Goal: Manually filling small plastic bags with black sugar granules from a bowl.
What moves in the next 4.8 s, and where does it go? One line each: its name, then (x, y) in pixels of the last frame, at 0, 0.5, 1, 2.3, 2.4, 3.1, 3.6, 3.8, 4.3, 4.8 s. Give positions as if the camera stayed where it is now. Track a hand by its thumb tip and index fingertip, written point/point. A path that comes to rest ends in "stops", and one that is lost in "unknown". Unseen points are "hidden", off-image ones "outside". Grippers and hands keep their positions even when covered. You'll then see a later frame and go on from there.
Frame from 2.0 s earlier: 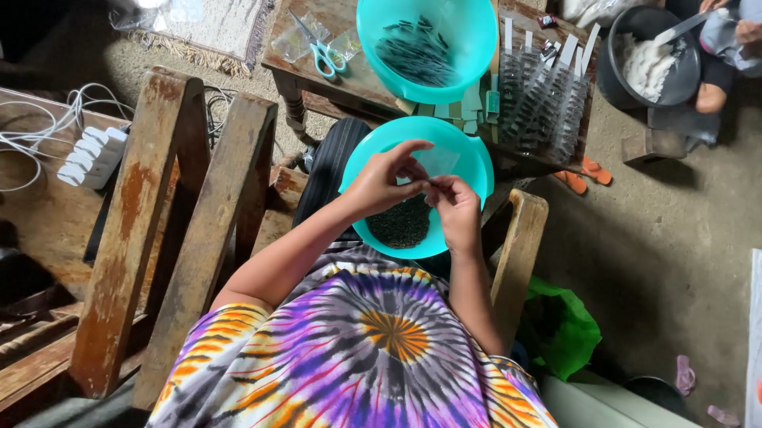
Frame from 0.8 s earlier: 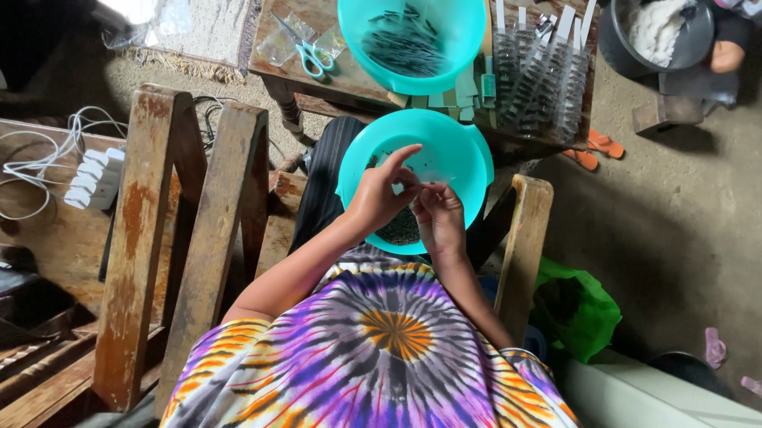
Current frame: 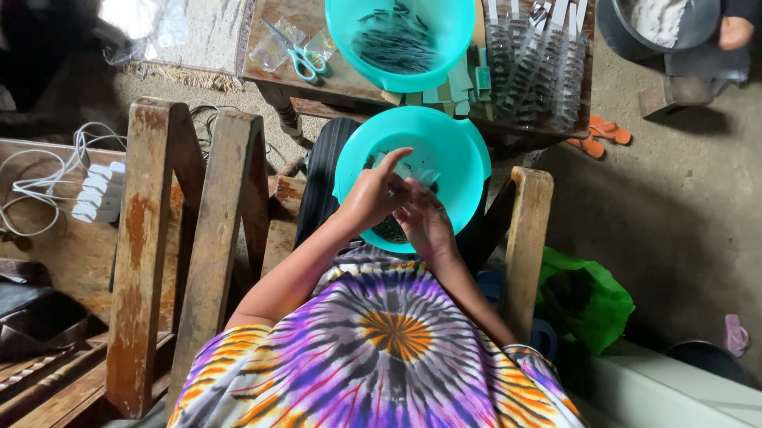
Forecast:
small clear plastic bag: (408, 188) (402, 188) (403, 193) (425, 35) (426, 29) hidden hidden hidden hidden hidden
small clear plastic bag: hidden hidden hidden hidden hidden hidden hidden hidden (410, 153) (402, 180)
left hand: (404, 198)/(413, 149) (401, 212)/(411, 165) (390, 216)/(401, 170) (384, 204)/(375, 160) (388, 205)/(381, 163) (359, 194)/(361, 171) (366, 198)/(370, 177) (369, 198)/(372, 177) (377, 189)/(380, 169) (391, 171)/(389, 174)
right hand: (412, 193)/(409, 180) (418, 183)/(413, 180) (440, 175)/(412, 177) (426, 31)/(427, 27) (427, 27)/(430, 17) (453, 166)/(446, 161) (398, 185)/(401, 167) (403, 175)/(407, 165) (412, 154)/(414, 153) (413, 183)/(414, 180)

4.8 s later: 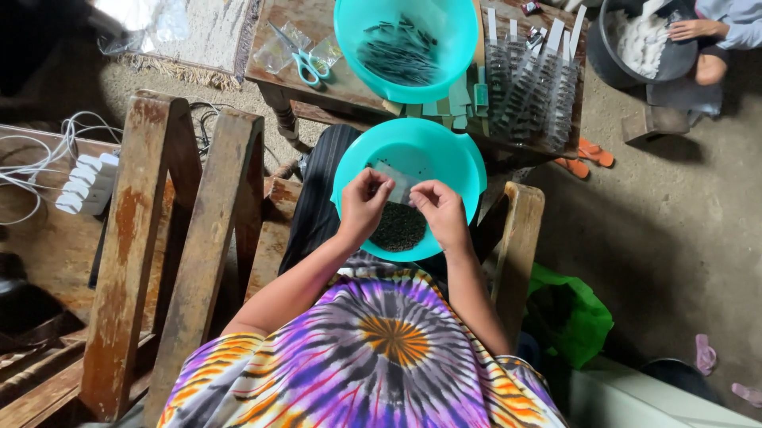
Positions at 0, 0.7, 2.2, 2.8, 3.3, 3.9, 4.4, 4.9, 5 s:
left hand: (390, 181)/(388, 183) (380, 174)/(385, 202) (369, 185)/(375, 199) (383, 193)/(387, 206) (376, 191)/(380, 205) stops
right hand: (411, 193)/(412, 191) (450, 187)/(438, 209) (400, 224)/(403, 222) (420, 202)/(417, 199) (394, 231)/(391, 220) (423, 205)/(420, 203) (420, 190)/(412, 181) (392, 228)/(394, 229) (396, 228)/(401, 225)

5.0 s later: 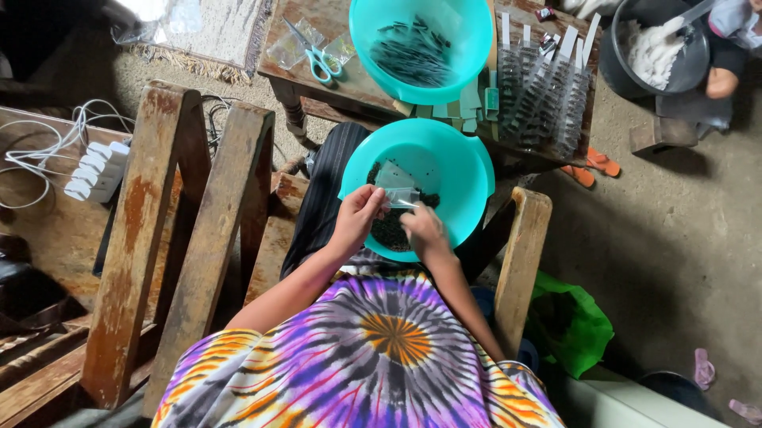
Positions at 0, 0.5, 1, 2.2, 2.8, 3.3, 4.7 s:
left hand: (382, 189)/(388, 202) (386, 192)/(391, 205) (385, 191)/(388, 205) (397, 201)/(399, 214) (386, 195)/(391, 209) (396, 202)/(396, 212) (394, 201)/(396, 215)
right hand: (401, 229)/(407, 226) (427, 200)/(423, 188) (400, 232)/(402, 231) (422, 213)/(418, 211) (437, 202)/(433, 201) (393, 244)/(399, 237) (393, 230)/(399, 226)

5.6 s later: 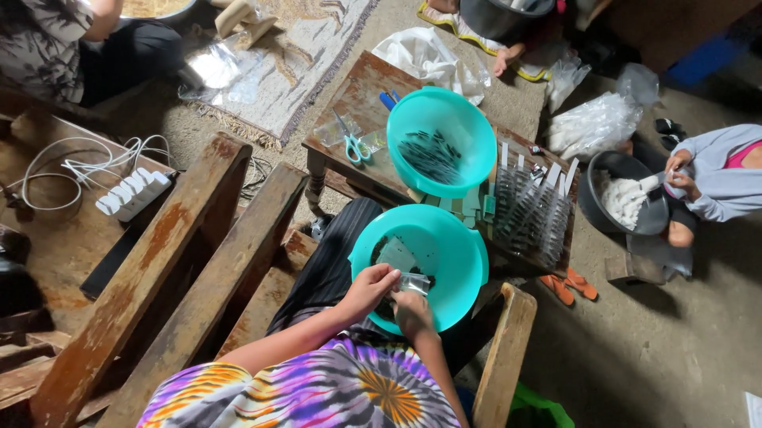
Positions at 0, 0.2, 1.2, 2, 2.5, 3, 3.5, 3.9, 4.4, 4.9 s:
small clear plastic bag: (413, 283) (408, 274) (407, 275) (406, 275) (409, 274) (409, 270) (423, 269) (414, 271) (416, 270) (424, 274)
left hand: (400, 271)/(400, 284) (392, 264)/(395, 275) (391, 266)/(394, 275) (392, 267)/(395, 276) (393, 266)/(397, 276) (392, 267)/(398, 272) (403, 267)/(409, 267) (398, 270)/(404, 266) (397, 269)/(405, 264) (404, 275)/(411, 271)
right hand: (388, 301)/(392, 301) (408, 291)/(409, 292) (424, 281)/(423, 276) (410, 295)/(407, 293) (406, 299)/(408, 296) (435, 285)/(438, 284) (440, 269)/(442, 267) (411, 282)/(413, 279) (396, 299)/(399, 300) (442, 276)/(445, 272)

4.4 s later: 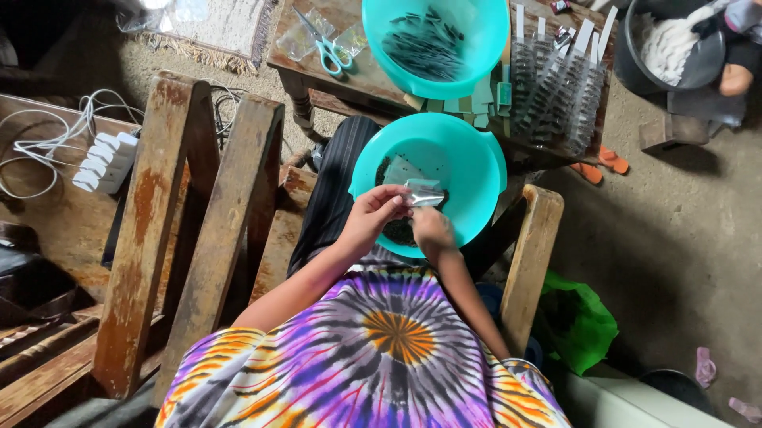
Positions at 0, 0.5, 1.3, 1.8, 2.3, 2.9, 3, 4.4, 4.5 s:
small clear plastic bag: (424, 194) (434, 199) (424, 197) (421, 194) (422, 195) (432, 196) (434, 198) (442, 197) (443, 198)
left hand: (403, 197)/(411, 189) (412, 202)/(419, 195) (403, 199)/(410, 195) (402, 195)/(410, 194) (400, 194)/(408, 195) (411, 195)/(417, 194) (413, 195)/(418, 193) (421, 200)/(427, 195) (424, 200)/(429, 195)
right hand: (410, 221)/(414, 221) (454, 200)/(456, 195) (409, 223)/(417, 212) (418, 213)/(425, 213) (420, 222)/(422, 221) (458, 198)/(457, 196) (456, 198)/(453, 196) (464, 198)/(463, 192) (459, 195)/(459, 189)

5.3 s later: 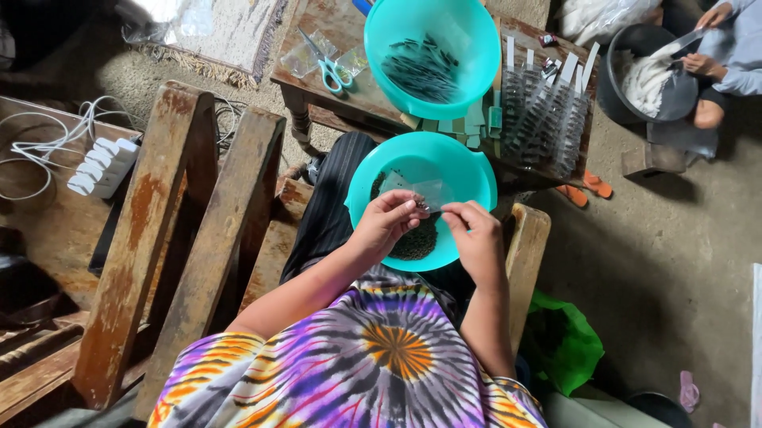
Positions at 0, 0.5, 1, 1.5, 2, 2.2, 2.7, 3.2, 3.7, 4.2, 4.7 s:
left hand: (414, 202)/(417, 196) (420, 199)/(421, 192) (437, 203)/(438, 170) (433, 206)/(451, 160) (436, 203)/(451, 148) (435, 199)/(449, 149) (429, 193)/(443, 155) (429, 192)/(436, 189) (430, 191)/(442, 160) stops
right hand: (443, 211)/(442, 208) (441, 192)/(439, 194) (444, 191)/(446, 197) (448, 195)/(451, 200) (442, 194)/(445, 202) (436, 201)/(442, 205) (439, 196)/(442, 200) stops

